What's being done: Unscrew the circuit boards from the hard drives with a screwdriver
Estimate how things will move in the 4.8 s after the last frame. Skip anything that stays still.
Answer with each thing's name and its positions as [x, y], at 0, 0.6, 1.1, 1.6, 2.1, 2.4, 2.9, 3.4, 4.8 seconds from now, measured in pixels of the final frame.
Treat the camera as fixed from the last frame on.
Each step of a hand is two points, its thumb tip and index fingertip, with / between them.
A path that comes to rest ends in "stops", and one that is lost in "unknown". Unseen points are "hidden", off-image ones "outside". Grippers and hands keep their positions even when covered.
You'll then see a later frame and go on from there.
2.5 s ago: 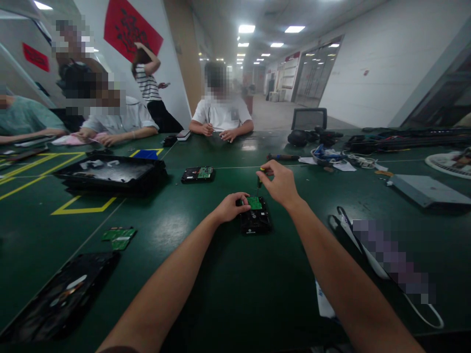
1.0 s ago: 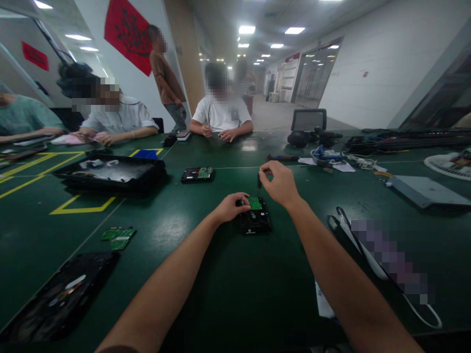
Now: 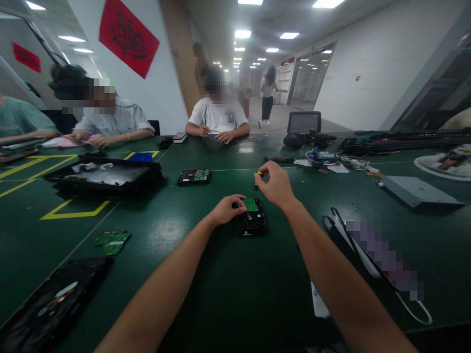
right hand: [258, 174]/[258, 172] [254, 173]/[250, 177] [250, 175]/[247, 181] [252, 174]/[250, 179] [251, 176]/[253, 182] [253, 174]/[247, 180] [253, 173]/[252, 181] [253, 174]/[253, 180] [253, 171]/[248, 178]

